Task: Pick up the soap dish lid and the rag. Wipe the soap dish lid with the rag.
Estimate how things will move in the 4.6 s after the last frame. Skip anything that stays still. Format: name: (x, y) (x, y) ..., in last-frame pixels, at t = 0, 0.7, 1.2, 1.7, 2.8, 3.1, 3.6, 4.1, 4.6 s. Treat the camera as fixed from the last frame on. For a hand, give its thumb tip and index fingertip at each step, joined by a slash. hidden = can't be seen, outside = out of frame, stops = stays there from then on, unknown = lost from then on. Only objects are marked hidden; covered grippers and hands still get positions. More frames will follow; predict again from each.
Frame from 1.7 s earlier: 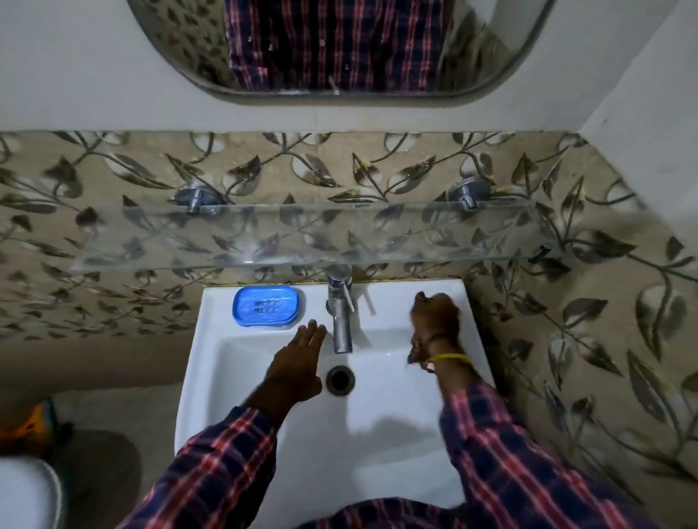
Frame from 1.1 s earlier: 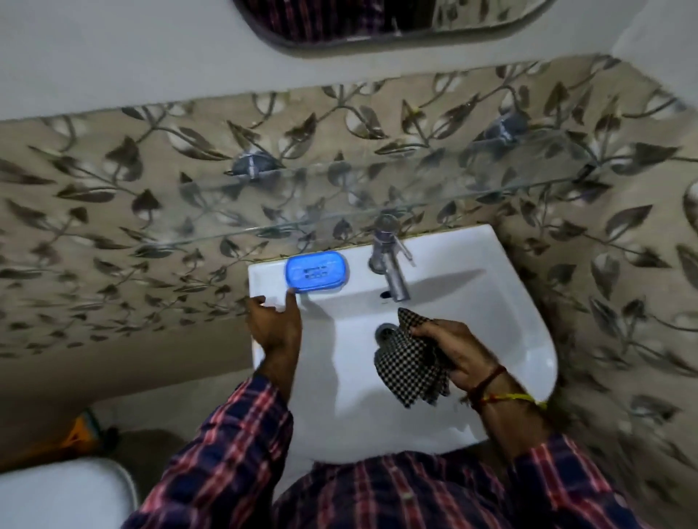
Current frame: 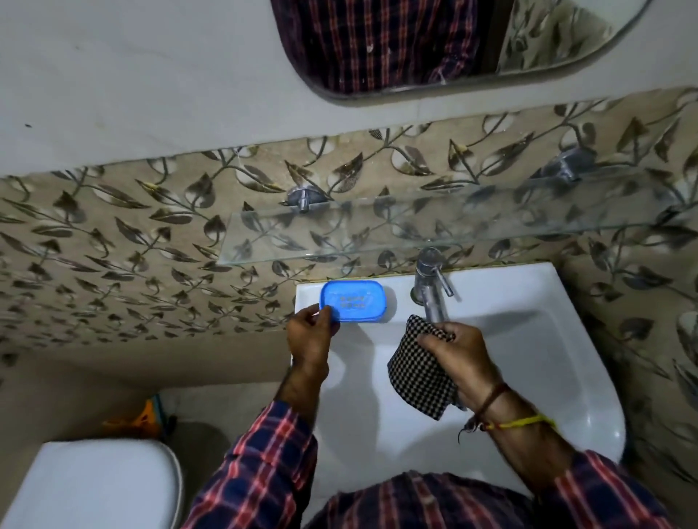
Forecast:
blue plastic soap dish lid: (353, 300) (370, 360) (407, 386) (390, 361) (411, 343) (417, 340) (424, 342) (424, 329) (428, 331)
black-and-white checkered rag: (422, 369) (433, 370) (443, 379) (466, 359) (451, 370) (451, 372) (461, 373) (457, 408) (456, 414)
left hand: (328, 310)/(327, 311) (380, 335)/(367, 347) (389, 322)/(436, 344) (375, 330)/(399, 337) (407, 319)/(432, 305) (421, 311)/(438, 297) (423, 314)/(433, 299) (417, 300)/(431, 287) (424, 297)/(445, 292)
right hand: (419, 335)/(418, 333) (425, 333)/(436, 325) (419, 342)/(426, 332) (456, 326)/(458, 319) (432, 316)/(431, 314) (435, 326)/(431, 315) (440, 330)/(437, 322) (425, 362)/(419, 355) (425, 379)/(416, 369)

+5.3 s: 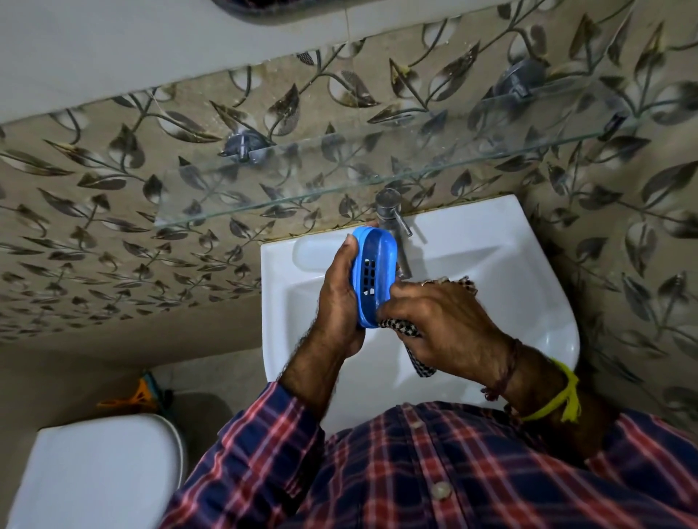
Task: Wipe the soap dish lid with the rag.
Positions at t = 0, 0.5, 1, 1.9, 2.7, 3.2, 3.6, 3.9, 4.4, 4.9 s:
blue plastic soap dish lid: (373, 276) (376, 272) (388, 284) (387, 286) (396, 285) (377, 282) (373, 251) (372, 277) (390, 283) (394, 274)
black-and-white checkered rag: (414, 330) (424, 314) (428, 287) (412, 269) (424, 299) (426, 296) (447, 290) (407, 288) (436, 284) (457, 280)
left hand: (357, 237)/(396, 251) (355, 236)/(390, 251) (371, 237)/(395, 254) (367, 243)/(403, 252) (397, 246)/(413, 233) (357, 239)/(381, 238) (379, 244)/(379, 217) (344, 241)/(383, 237) (355, 249)/(404, 249) (359, 242)/(401, 237)
right hand: (400, 333)/(378, 319) (417, 311)/(395, 308) (416, 299)/(405, 283) (400, 268)/(405, 256) (407, 252)/(392, 253) (401, 254)/(398, 248) (428, 265)/(444, 245) (386, 246)/(396, 244) (422, 231)/(424, 221) (434, 229)/(446, 213)

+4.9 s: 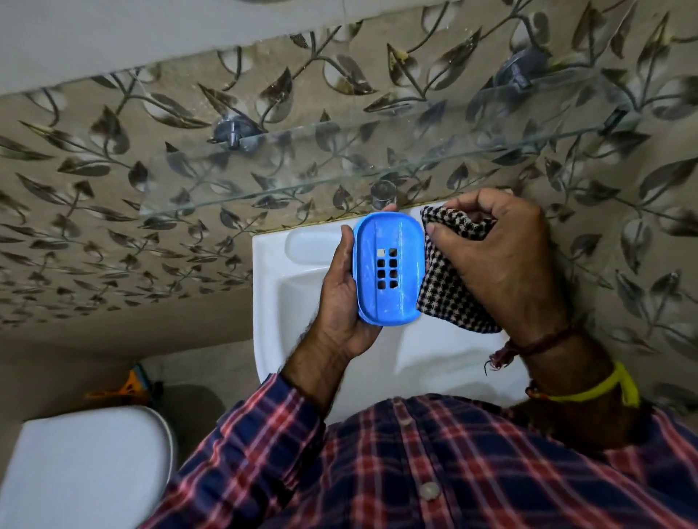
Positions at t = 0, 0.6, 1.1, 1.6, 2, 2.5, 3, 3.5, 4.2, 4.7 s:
blue plastic soap dish lid: (388, 268) (376, 287) (372, 277) (380, 271) (371, 264) (370, 266) (378, 269) (371, 260) (368, 266) (367, 271)
black-and-white checkered rag: (453, 275) (392, 280) (386, 286) (390, 297) (382, 326) (381, 303) (386, 315) (382, 286) (389, 257) (380, 249)
left hand: (353, 235)/(397, 231) (350, 245)/(397, 236) (340, 238)/(388, 231) (347, 234)/(397, 236) (336, 229)/(392, 236) (332, 227)/(385, 234) (347, 229)/(398, 242) (334, 225)/(385, 232) (330, 226)/(381, 217) (339, 232)/(391, 223)
right hand: (431, 222)/(443, 205) (381, 269)/(373, 245) (376, 283)/(368, 268) (385, 304)/(372, 289) (386, 313)/(374, 319) (384, 312)/(374, 300) (381, 305)/(370, 293) (383, 289)/(379, 273) (379, 257)/(381, 246) (374, 241)/(378, 232)

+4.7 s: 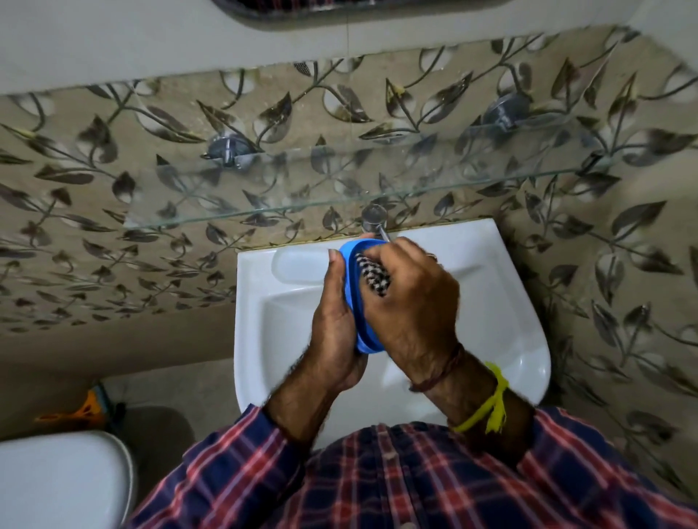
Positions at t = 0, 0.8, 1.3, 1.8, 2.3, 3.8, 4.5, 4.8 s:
blue plastic soap dish lid: (359, 296) (361, 307) (362, 307) (364, 302) (351, 296) (349, 295) (331, 279) (354, 279)
black-and-white checkered rag: (374, 275) (377, 287) (380, 289) (383, 300) (376, 318) (375, 317) (409, 339) (410, 278)
left hand: (333, 255)/(384, 249) (327, 263)/(378, 260) (324, 262)/(375, 261) (331, 262)/(384, 266) (321, 255)/(371, 263) (317, 256)/(356, 253) (309, 236)/(332, 232) (356, 285)/(363, 269)
right hand: (369, 266)/(373, 258) (372, 280)/(373, 265) (372, 281)/(376, 266) (384, 281)/(381, 264) (376, 314)/(372, 300) (366, 290)/(361, 275) (395, 315)/(387, 301) (417, 265)/(417, 235)

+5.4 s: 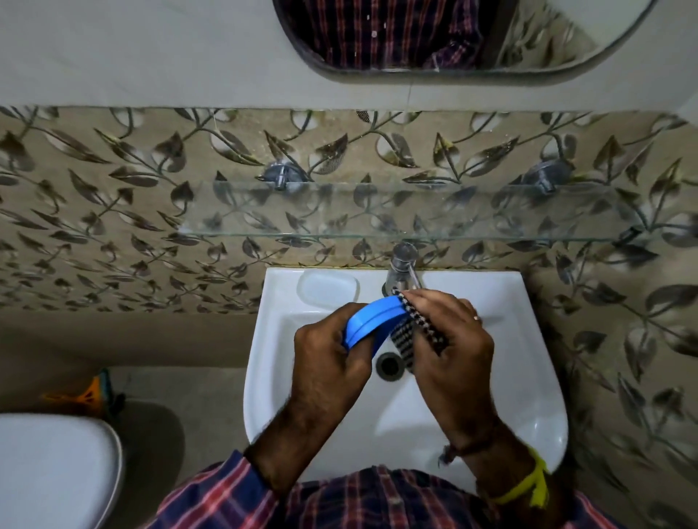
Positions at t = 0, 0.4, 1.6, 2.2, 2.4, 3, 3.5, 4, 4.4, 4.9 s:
blue plastic soap dish lid: (375, 322) (373, 330) (348, 342) (339, 332) (360, 324) (377, 327) (373, 330) (365, 326) (351, 317) (362, 312)
black-and-white checkered rag: (416, 329) (416, 332) (417, 309) (402, 304) (417, 321) (417, 333) (419, 327) (418, 357) (414, 377) (414, 368)
left hand: (373, 321)/(378, 304) (369, 330)/(374, 303) (365, 336)/(369, 337) (354, 328)/(360, 320) (358, 321)/(360, 314) (377, 321)/(374, 323) (374, 312)/(368, 317) (379, 296)/(367, 291) (353, 281)/(343, 277) (336, 296)/(371, 287)
right hand: (427, 327)/(413, 292) (426, 319)/(407, 298) (385, 335)/(369, 316) (385, 323)/(367, 306) (413, 311)/(409, 284) (423, 314)/(409, 287) (416, 304)/(413, 278) (401, 312)/(409, 288) (395, 334)/(395, 311) (413, 326)/(416, 311)

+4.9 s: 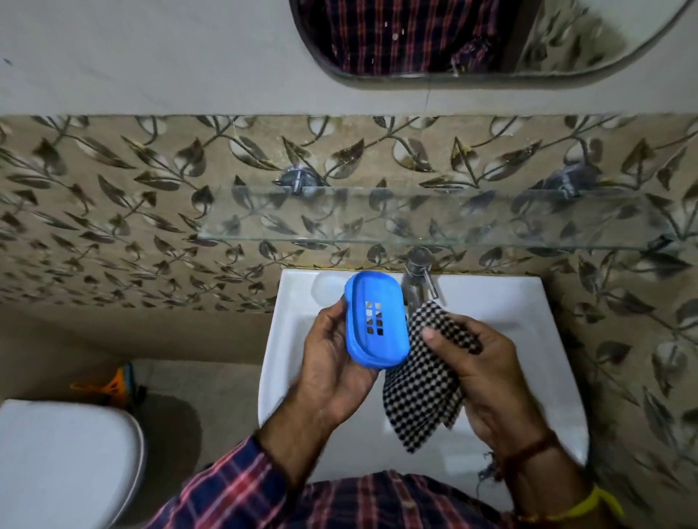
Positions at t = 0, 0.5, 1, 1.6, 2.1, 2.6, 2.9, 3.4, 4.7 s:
blue plastic soap dish lid: (375, 319) (389, 345) (397, 335) (376, 318) (369, 318) (369, 305) (365, 303) (372, 310) (374, 325)
black-and-white checkered rag: (426, 376) (432, 382) (431, 327) (405, 318) (375, 357) (380, 373) (380, 362) (390, 337) (407, 328)
left hand: (349, 301)/(384, 294) (407, 334)/(377, 300) (389, 308)/(391, 296) (341, 283)/(383, 273) (333, 276)/(396, 295) (327, 261)/(399, 286) (317, 262)/(391, 276) (327, 264)/(383, 261) (333, 273)/(384, 272)
right hand: (426, 334)/(430, 319) (431, 331)/(432, 317) (424, 319)/(423, 299) (382, 293)/(380, 274) (385, 354)/(362, 334) (394, 363)/(373, 353) (401, 356)/(379, 349) (399, 334)/(384, 316) (406, 329)/(400, 320)

